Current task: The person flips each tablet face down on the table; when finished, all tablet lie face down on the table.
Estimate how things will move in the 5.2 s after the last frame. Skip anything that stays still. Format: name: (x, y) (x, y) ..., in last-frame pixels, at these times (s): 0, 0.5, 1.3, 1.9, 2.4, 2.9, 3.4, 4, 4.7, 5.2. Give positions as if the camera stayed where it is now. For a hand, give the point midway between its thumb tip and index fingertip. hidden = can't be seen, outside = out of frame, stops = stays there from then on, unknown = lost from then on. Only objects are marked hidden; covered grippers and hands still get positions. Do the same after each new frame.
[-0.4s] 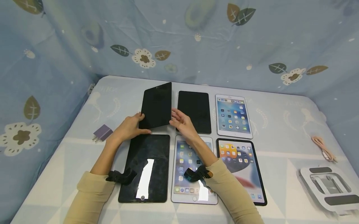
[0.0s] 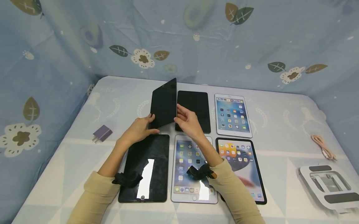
space gray tablet with black front: (164, 105) (173, 104) (179, 102) (174, 101) (162, 101) (156, 106) (156, 109) stops
left hand: (155, 123) (165, 122) (174, 122) (170, 108) (152, 109) (140, 116) (139, 121) (141, 124) (171, 122) (183, 124)
right hand: (174, 110) (180, 107) (181, 106) (171, 107) (163, 120) (163, 126) (163, 128) (163, 129) (175, 125) (194, 123)

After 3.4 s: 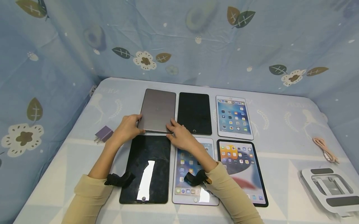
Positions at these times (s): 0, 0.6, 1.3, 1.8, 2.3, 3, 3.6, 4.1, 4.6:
space gray tablet with black front: (195, 113) (195, 113) (195, 113) (195, 113) (195, 113) (193, 110) (201, 108) (212, 106) (215, 105)
left hand: (141, 122) (143, 125) (173, 123) (185, 126) (180, 127) (181, 124) (194, 125) (208, 125) (213, 126)
right hand: (165, 130) (165, 130) (177, 127) (195, 124) (206, 127) (207, 120) (216, 113) (223, 108) (223, 108)

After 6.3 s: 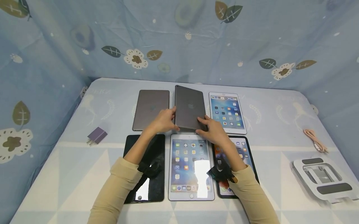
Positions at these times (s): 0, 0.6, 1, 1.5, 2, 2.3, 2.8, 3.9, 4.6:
gold tablet with white front: (227, 113) (227, 113) (227, 113) (227, 113) (227, 113) (227, 113) (227, 113) (229, 108) (238, 106)
left hand: (176, 117) (175, 119) (175, 125) (176, 126) (189, 125) (202, 127) (215, 129) (217, 129) (229, 129)
right hand: (196, 124) (196, 125) (195, 125) (196, 126) (205, 123) (215, 123) (236, 125) (246, 115) (255, 110)

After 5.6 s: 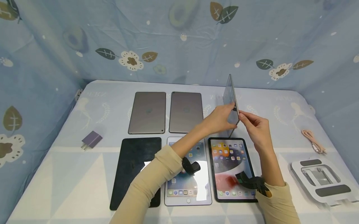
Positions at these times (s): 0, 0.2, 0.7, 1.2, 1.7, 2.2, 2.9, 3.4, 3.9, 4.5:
gold tablet with white front: (231, 105) (227, 104) (220, 108) (223, 111) (224, 113) stops
left hand: (235, 113) (229, 110) (214, 118) (214, 125) (213, 133) (212, 134) (158, 135) (126, 158) stops
right hand: (238, 113) (230, 117) (223, 125) (227, 127) (230, 127) (228, 127) (176, 140) (158, 153) (155, 156) (149, 152)

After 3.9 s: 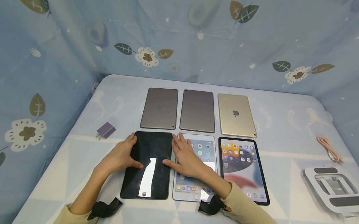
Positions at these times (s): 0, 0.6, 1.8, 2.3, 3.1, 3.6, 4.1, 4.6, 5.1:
space gray tablet with black front: (148, 164) (145, 162) (168, 159) (159, 157) (145, 160) (144, 162) (147, 164) stops
left hand: (138, 152) (141, 153) (166, 151) (161, 147) (130, 151) (128, 155) (132, 157) (137, 161) (161, 162)
right hand: (166, 151) (162, 147) (173, 145) (162, 147) (158, 158) (157, 162) (159, 165) (160, 167) (168, 161)

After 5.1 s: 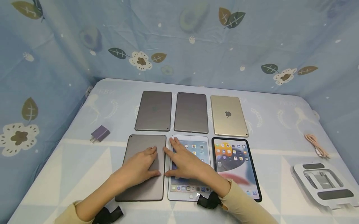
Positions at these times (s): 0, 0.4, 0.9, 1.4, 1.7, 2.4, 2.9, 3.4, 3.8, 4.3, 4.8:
gold tablet with white front: (190, 167) (190, 167) (190, 167) (190, 167) (191, 166) (204, 163) (215, 163) (217, 162) (216, 161) (201, 161) (195, 164)
left hand: (156, 162) (171, 158) (174, 162) (174, 163) (176, 163) (193, 164) (206, 167) (209, 168) (212, 165) (198, 147) (180, 154)
right hand: (162, 161) (181, 153) (198, 149) (203, 148) (204, 143) (216, 135) (220, 135) (220, 135) (219, 135) (204, 148) (199, 158)

